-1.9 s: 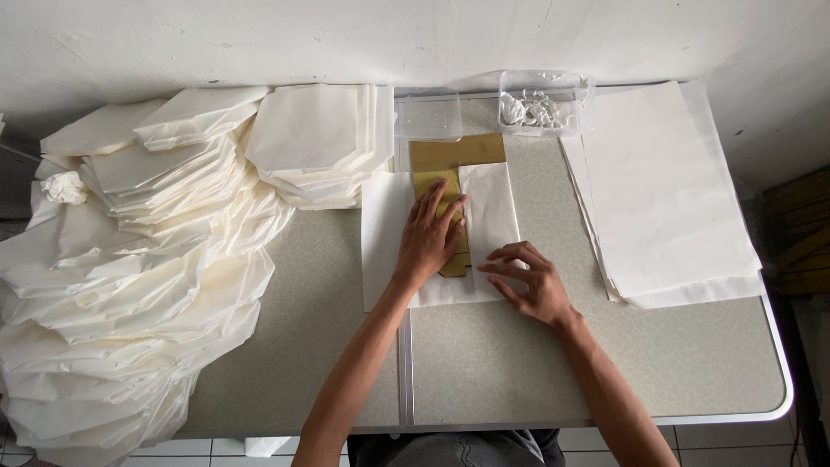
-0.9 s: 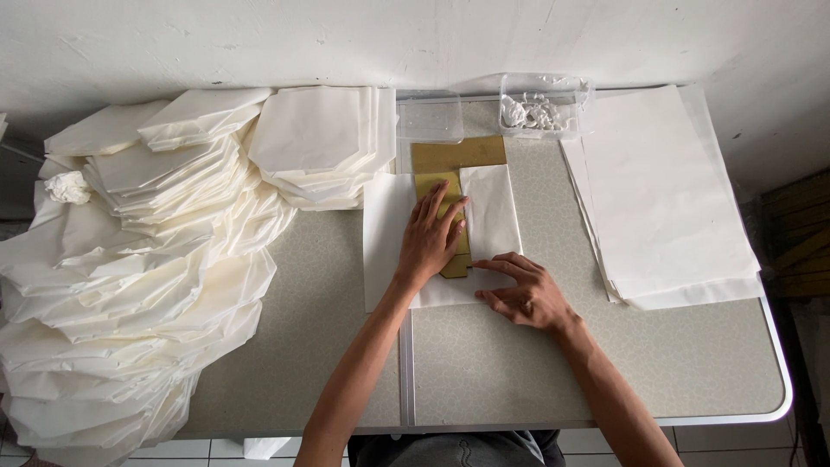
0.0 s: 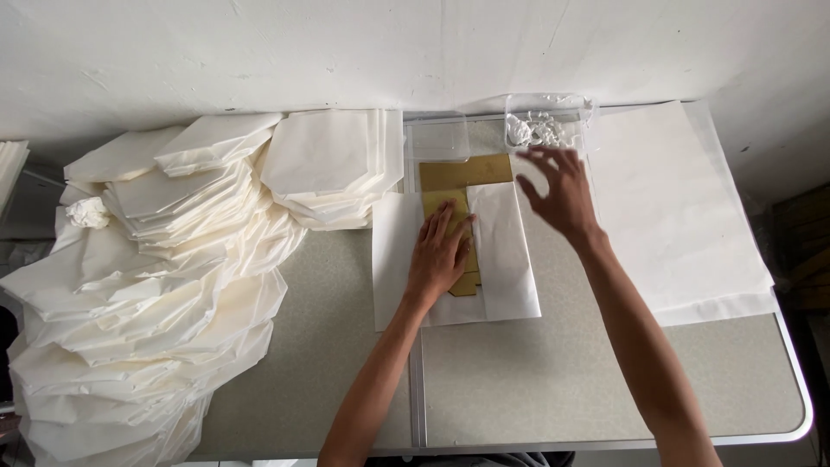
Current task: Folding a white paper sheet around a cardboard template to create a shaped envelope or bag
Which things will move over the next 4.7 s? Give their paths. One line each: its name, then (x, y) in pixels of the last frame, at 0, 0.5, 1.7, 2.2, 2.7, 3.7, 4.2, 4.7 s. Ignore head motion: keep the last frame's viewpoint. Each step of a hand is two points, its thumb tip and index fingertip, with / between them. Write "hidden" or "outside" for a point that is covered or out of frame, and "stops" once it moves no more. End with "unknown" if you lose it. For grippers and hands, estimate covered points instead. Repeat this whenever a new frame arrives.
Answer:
white paper sheet: (459, 257) (460, 256) (457, 257) (456, 258) (457, 257) (457, 263) (483, 263) (471, 259)
left hand: (468, 240)/(473, 217) (468, 238)/(474, 218) (469, 238)/(473, 216) (468, 238)/(473, 216) (470, 240)/(474, 217) (387, 246)/(369, 244) (429, 229)/(421, 241) (468, 231)/(461, 238)
right hand: (519, 177)/(515, 153) (522, 160)/(523, 140) (506, 299)/(488, 312) (518, 297)/(483, 297) (518, 259)/(499, 235) (513, 255)/(501, 211) (508, 255)/(499, 213) (497, 254)/(492, 218)

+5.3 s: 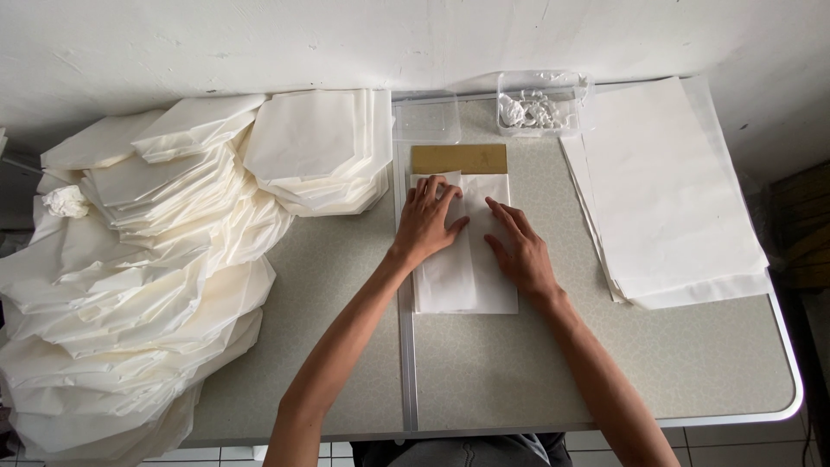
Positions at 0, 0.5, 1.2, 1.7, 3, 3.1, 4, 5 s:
left hand: (467, 220)/(456, 199) (456, 219)/(429, 178) (383, 164)/(398, 152) (400, 221)/(397, 193) (478, 296)/(472, 228) (479, 304)/(474, 231) (466, 207)/(470, 178) (462, 203)/(463, 177)
right hand: (489, 238)/(487, 199) (489, 236)/(488, 199) (492, 235)/(491, 198) (491, 235)/(490, 198) (491, 234)/(492, 196) (491, 234)/(491, 197) (490, 236)/(491, 195) (432, 258)/(448, 186)

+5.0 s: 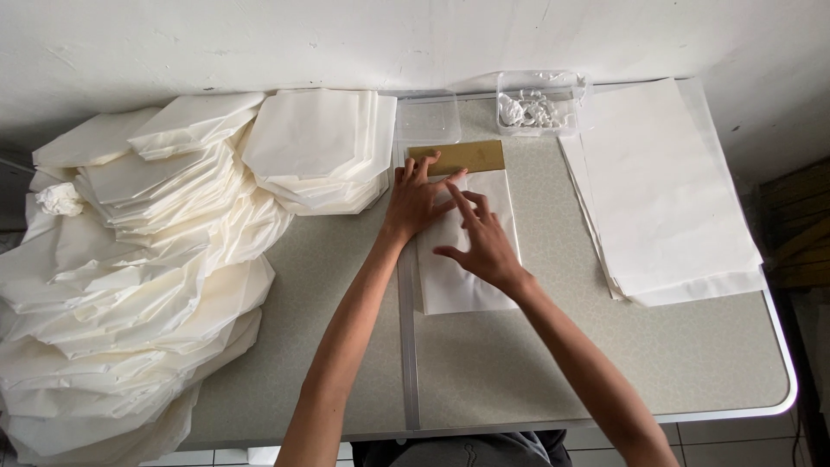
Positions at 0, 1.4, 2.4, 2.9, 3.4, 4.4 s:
left hand: (462, 200)/(463, 174) (465, 198)/(464, 174) (506, 228)/(511, 201) (494, 218)/(499, 196) (467, 236)/(474, 210) (428, 264)/(437, 260)
right hand: (434, 255)/(449, 183) (482, 241)/(517, 170) (504, 269)/(539, 186) (506, 315)/(511, 210) (461, 270)/(476, 201) (507, 266)/(476, 223)

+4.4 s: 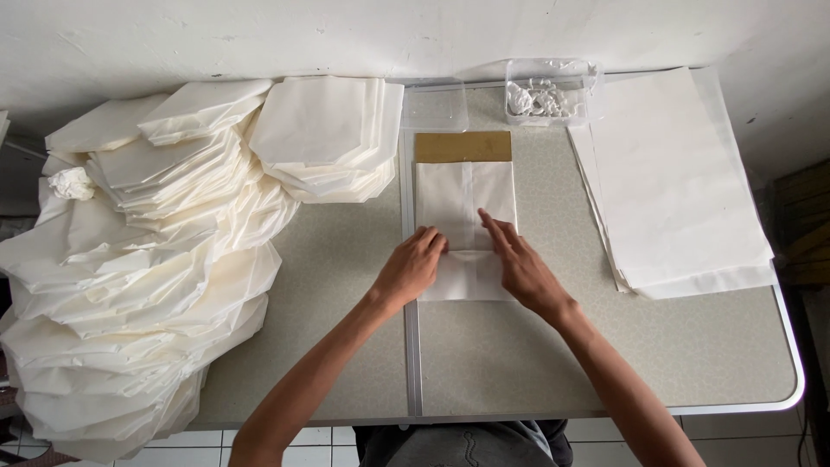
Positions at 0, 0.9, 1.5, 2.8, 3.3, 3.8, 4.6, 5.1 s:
left hand: (433, 254)/(441, 251) (432, 256)/(427, 258) (447, 248)/(428, 251) (479, 232)/(480, 224) (477, 234)/(478, 226) (479, 236)/(481, 239) (491, 276)/(495, 268) (501, 270)/(505, 268)
right hand: (512, 258)/(481, 213) (502, 295)/(464, 229) (495, 251)/(479, 179) (482, 243)/(480, 226) (490, 244)/(479, 229) (477, 268)/(489, 210) (524, 263)/(506, 234) (520, 271)/(509, 236)

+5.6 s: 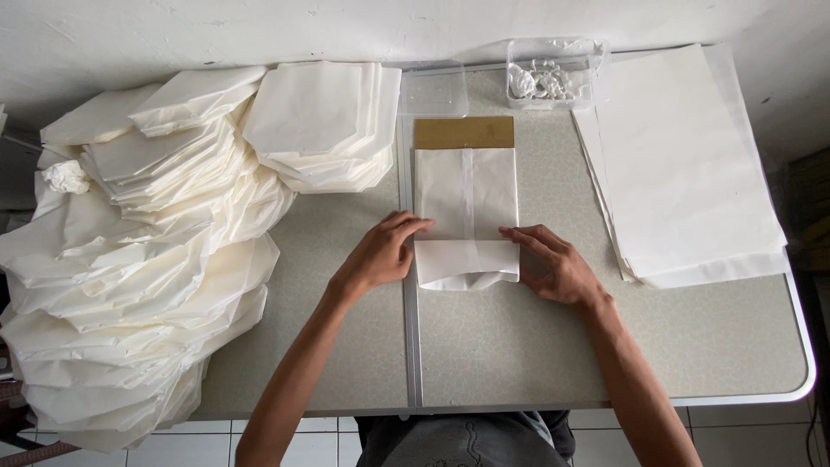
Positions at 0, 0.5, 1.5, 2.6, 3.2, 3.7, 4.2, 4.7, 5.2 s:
left hand: (403, 248)/(431, 225) (418, 257)/(432, 233) (439, 240)/(430, 233) (502, 222)/(493, 222) (416, 236)/(435, 227) (435, 235)/(434, 230) (444, 222)/(450, 209) (454, 234)/(455, 228) (424, 236)/(422, 234)
right hand: (515, 271)/(504, 233) (502, 267)/(492, 219) (500, 238)/(502, 195) (504, 238)/(501, 199) (502, 238)/(503, 195) (494, 229)/(501, 183) (496, 241)/(493, 188) (494, 241)/(488, 205) (508, 233)/(500, 197)

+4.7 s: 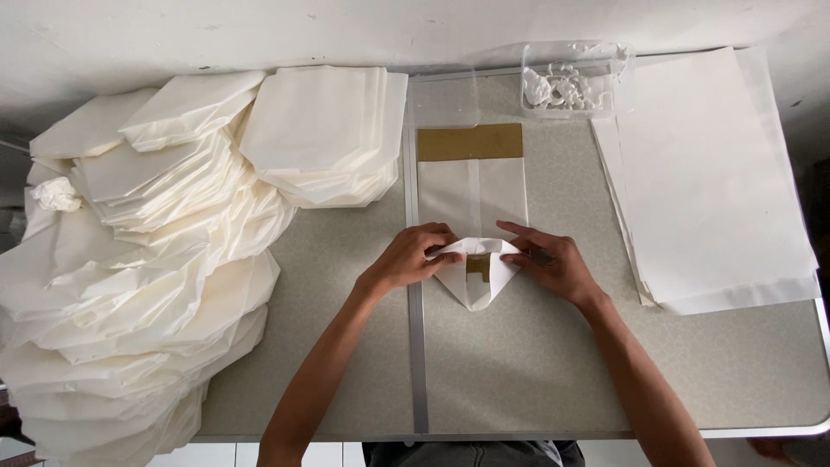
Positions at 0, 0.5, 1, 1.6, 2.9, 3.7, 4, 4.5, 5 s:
left hand: (463, 257)/(464, 248) (431, 258)/(429, 254) (435, 248)/(453, 217) (454, 230)/(450, 212) (484, 206)/(467, 197) (438, 245)/(447, 200) (435, 253)/(447, 200) (454, 229)/(449, 203) (469, 208)/(449, 200)
right hand: (505, 263)/(500, 225) (521, 256)/(513, 218) (505, 253)/(496, 209) (494, 230)/(496, 187) (485, 212)/(492, 175) (501, 229)/(500, 186) (501, 231)/(498, 192) (496, 224)/(496, 191) (490, 213)/(495, 181)

